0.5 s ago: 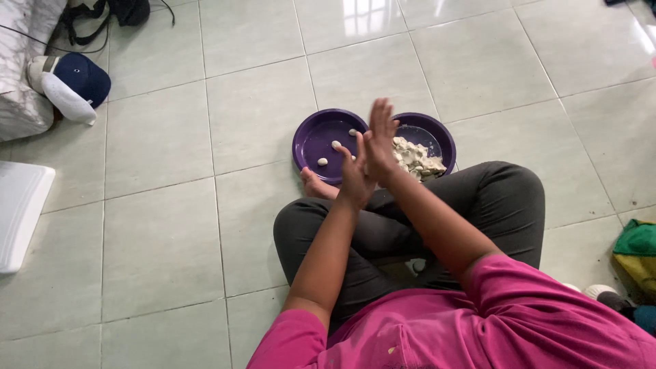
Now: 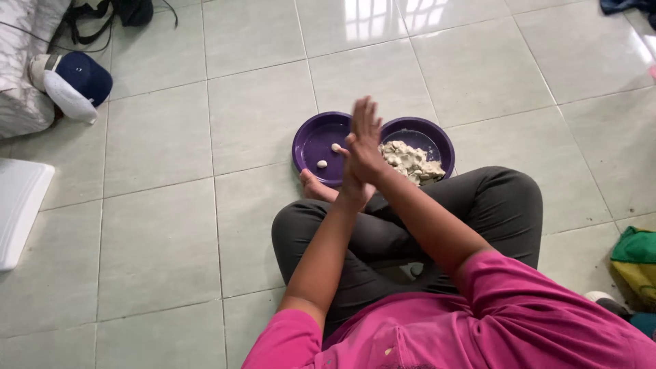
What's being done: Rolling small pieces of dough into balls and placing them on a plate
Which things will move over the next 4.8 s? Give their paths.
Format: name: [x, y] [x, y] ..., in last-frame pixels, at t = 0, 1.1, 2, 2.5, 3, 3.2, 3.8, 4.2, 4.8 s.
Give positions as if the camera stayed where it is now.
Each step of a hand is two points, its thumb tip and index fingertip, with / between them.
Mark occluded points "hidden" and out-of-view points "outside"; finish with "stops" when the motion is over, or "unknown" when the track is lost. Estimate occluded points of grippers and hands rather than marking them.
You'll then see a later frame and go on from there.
left hand: [348, 160]/[352, 139] [336, 164]/[338, 130] [330, 148]/[362, 133] [323, 150]/[356, 130] [312, 164]/[340, 137] [321, 149]/[357, 128] [316, 177]/[319, 134] [313, 168]/[323, 128] [310, 159]/[332, 129]
right hand: [342, 138]/[353, 104] [341, 164]/[349, 131] [357, 137]/[368, 109] [359, 152]/[371, 121] [337, 180]/[345, 144] [357, 166]/[365, 130] [322, 181]/[325, 142] [328, 184]/[333, 147] [334, 173]/[340, 139]

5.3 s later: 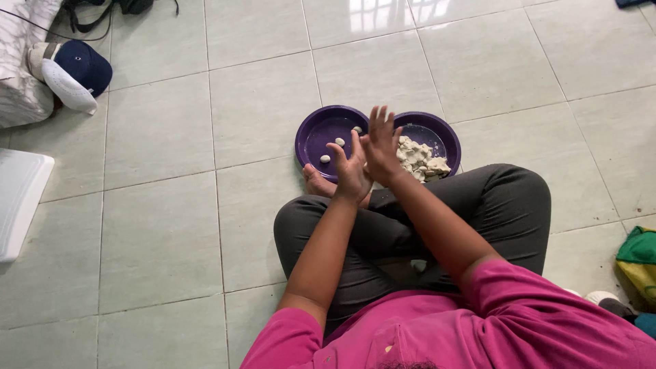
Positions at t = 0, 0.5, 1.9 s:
right hand: [359, 136]/[371, 107] [350, 133]/[363, 101] [355, 164]/[363, 133]

